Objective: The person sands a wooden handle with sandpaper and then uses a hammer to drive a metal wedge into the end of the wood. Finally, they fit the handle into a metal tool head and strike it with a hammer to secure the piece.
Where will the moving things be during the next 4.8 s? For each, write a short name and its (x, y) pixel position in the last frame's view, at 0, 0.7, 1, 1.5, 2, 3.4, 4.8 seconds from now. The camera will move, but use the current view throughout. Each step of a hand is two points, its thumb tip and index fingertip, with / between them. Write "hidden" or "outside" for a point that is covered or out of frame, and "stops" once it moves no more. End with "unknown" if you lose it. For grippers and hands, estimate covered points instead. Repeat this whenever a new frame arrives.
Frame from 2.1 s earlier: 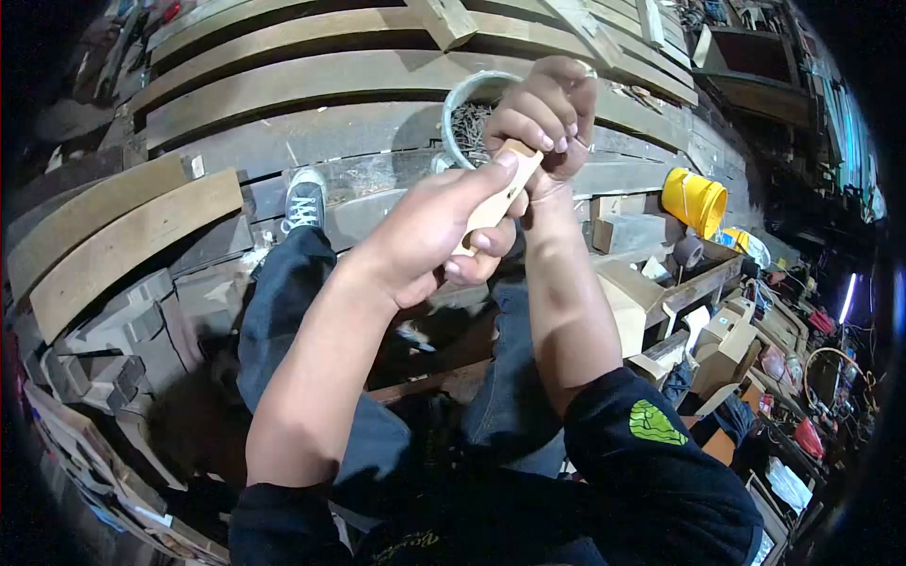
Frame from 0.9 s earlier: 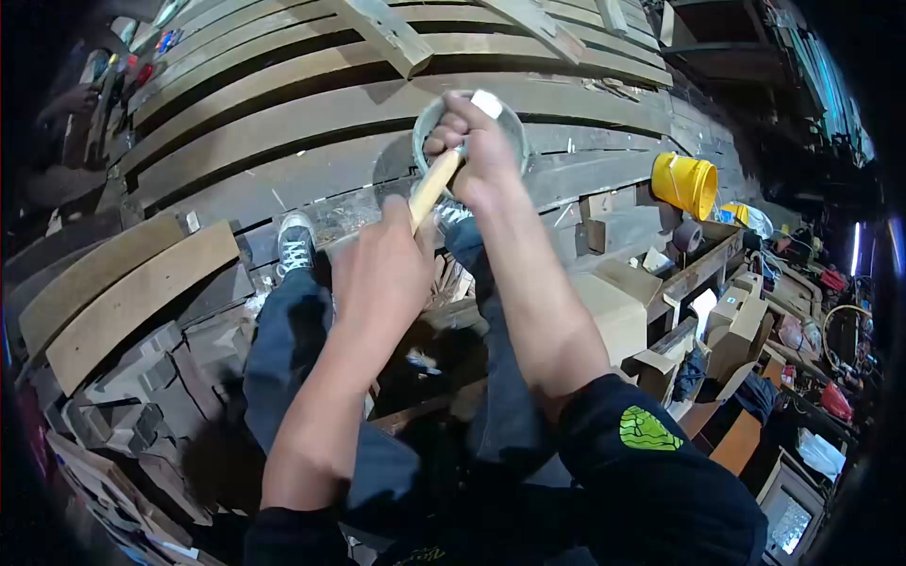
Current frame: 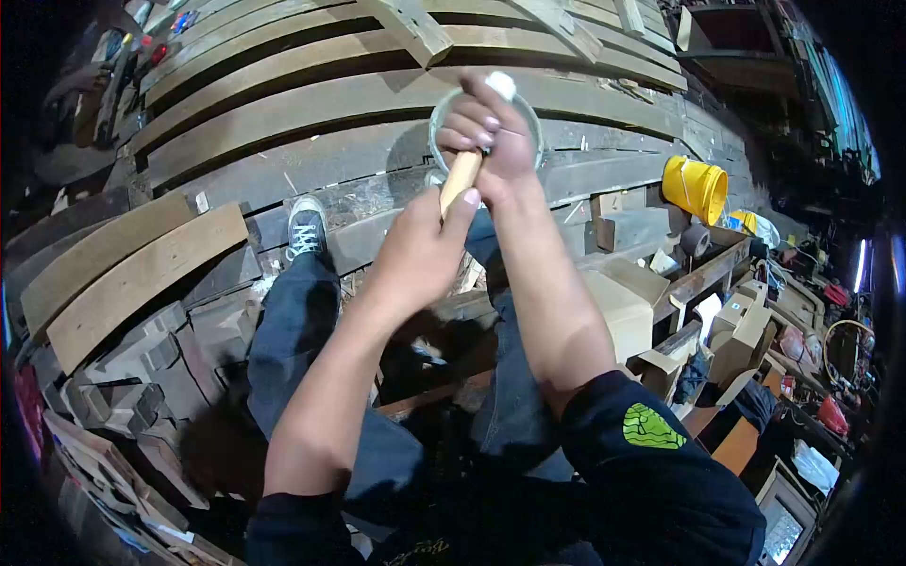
pale wooden handle: (462, 174) (443, 170) (505, 207) (655, 435) (625, 513) outside (612, 401)
red sandpaper with pale blue backing: (500, 88) (485, 95) (587, 144) (726, 422) (688, 489) outside hidden
left hand: (475, 190)/(451, 211) (450, 200)/(416, 205) (489, 241)/(453, 232) (285, 400)/(260, 368) (293, 428)/(281, 390) (389, 535)/(376, 524) (460, 444)/(427, 400)
right hand: (482, 78)/(466, 71) (457, 80)/(462, 95) (568, 116)/(564, 142) (734, 410)/(727, 404) (694, 483)/(688, 485) outside (738, 348)/(719, 369)

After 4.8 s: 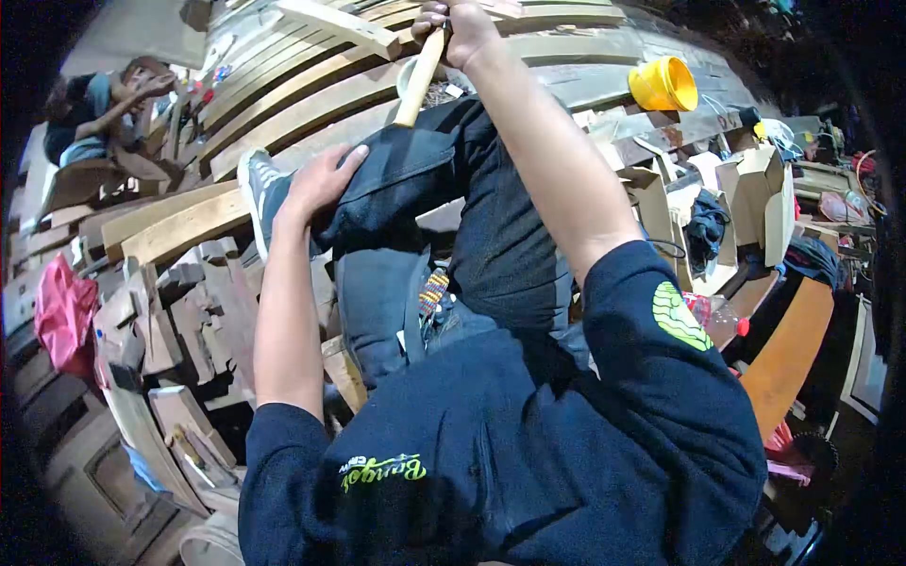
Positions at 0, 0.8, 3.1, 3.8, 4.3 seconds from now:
pale wooden handle: (426, 65) (444, 49) (393, 69) (402, 61) (415, 64)
left hand: (363, 151)/(355, 152) (307, 156)/(299, 168) (413, 83)/(402, 79) (416, 69)/(410, 87) (424, 73)/(410, 82)
right hand: outside outside outside (389, 5)/(391, 8) (401, 9)/(412, 15)

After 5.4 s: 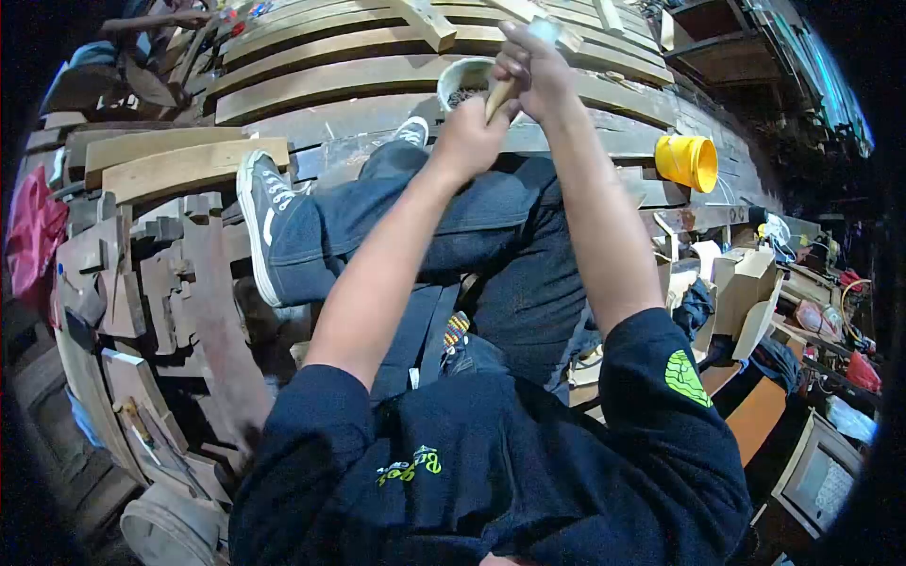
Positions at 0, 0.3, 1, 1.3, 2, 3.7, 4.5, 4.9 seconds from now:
left hand: (517, 105)/(504, 120) (512, 104)/(483, 106) (508, 110)/(485, 112) (500, 107)/(479, 112) (502, 100)/(477, 107) (508, 99)/(485, 103) (509, 100)/(485, 111) (511, 99)/(496, 117)

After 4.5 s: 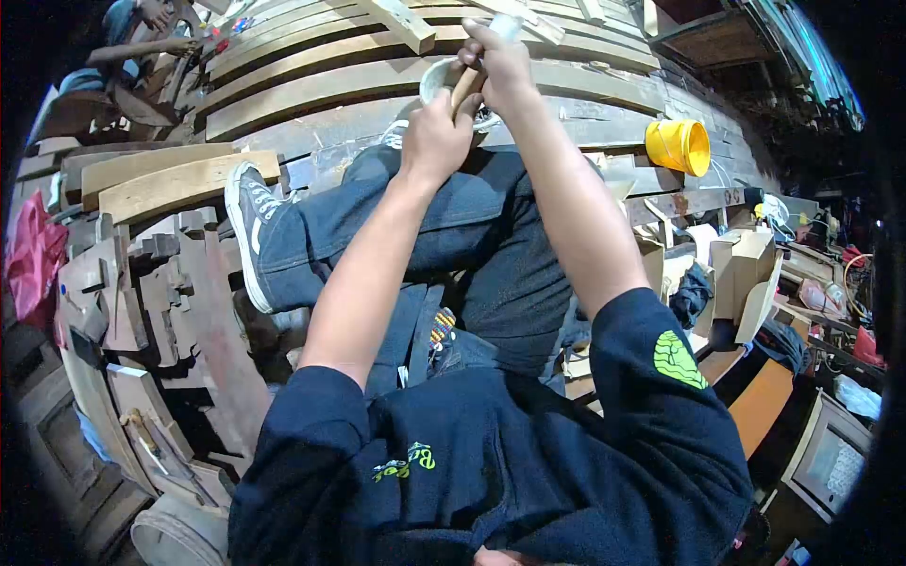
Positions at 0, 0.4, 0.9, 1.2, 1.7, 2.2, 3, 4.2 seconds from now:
red sandpaper with pale blue backing: (504, 28) (510, 32) (552, 41) (559, 43) (559, 49) (561, 48) (562, 48) (535, 44)
left hand: (476, 96)/(455, 108) (478, 94)/(466, 114) (410, 85)/(426, 103) (135, 537)/(181, 561) unknown
right hand: (462, 23)/(474, 30) (477, 23)/(478, 29) (513, 26)/(519, 37) (510, 20)/(509, 28) (510, 21)/(515, 31) (512, 22)/(517, 32) (513, 23)/(514, 33) (496, 26)/(500, 36)

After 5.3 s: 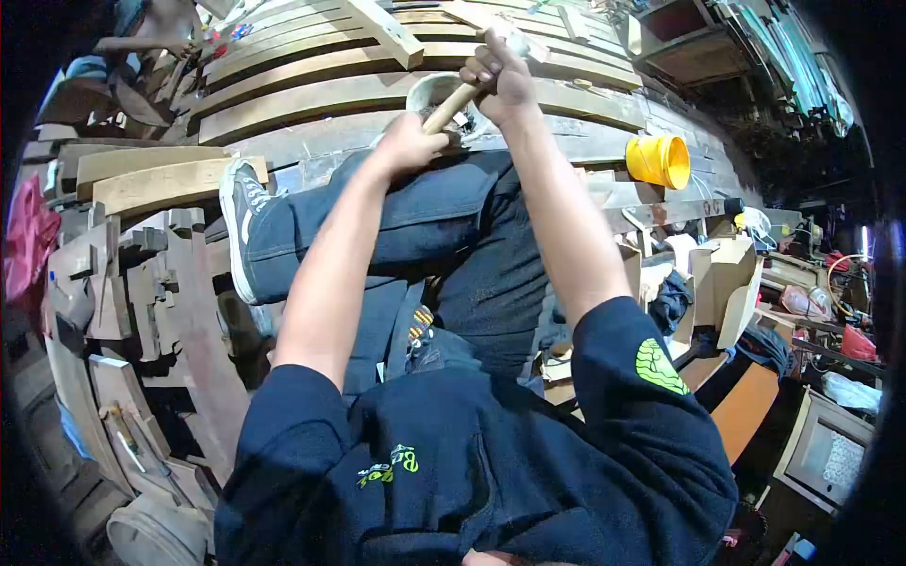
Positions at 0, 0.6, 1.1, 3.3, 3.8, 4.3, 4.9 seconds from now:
pale wooden handle: (456, 100) (461, 94) (287, 238) (268, 358) (275, 361) (276, 359) (255, 389)
red sandpaper with pale blue backing: (517, 45) (520, 43) (297, 127) (249, 302) (259, 305) (258, 307) (264, 321)
left hand: (441, 136)/(429, 129) (444, 134)/(434, 130) (312, 261)/(299, 263) (263, 372)/(287, 386) (284, 366)/(287, 380) (274, 364)/(296, 382) (249, 407)/(277, 422)
right hand: (492, 32)/(484, 40) (497, 32)/(497, 44) (256, 135)/(271, 152) (230, 316)/(236, 320) (244, 315)/(245, 315) (239, 316)/(244, 317) (241, 308)/(245, 314)

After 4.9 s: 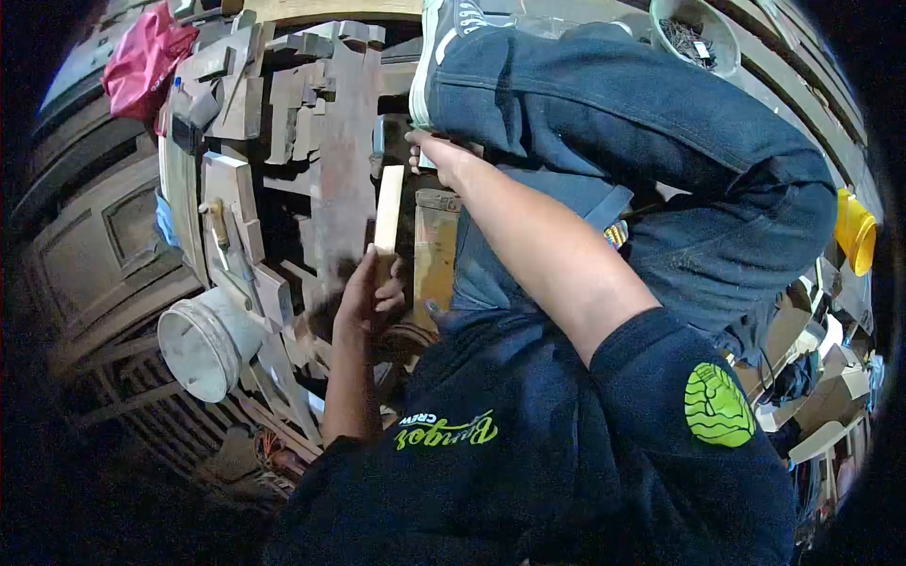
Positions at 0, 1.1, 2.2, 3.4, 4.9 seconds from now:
pale wooden handle: (386, 226) (370, 196) (408, 235) (391, 214) (401, 193)
red sandpaper with pale blue backing: (426, 156) (407, 168) (431, 146) (426, 148) (390, 169)
left hand: (370, 244)/(396, 270) (368, 231)/(355, 213) (414, 235)/(413, 232) (405, 235)/(402, 235) (398, 204)/(415, 215)
right hand: (404, 134)/(406, 142) (389, 132)/(393, 149) (414, 175)/(420, 165) (426, 187)/(426, 177) (405, 130)/(394, 143)

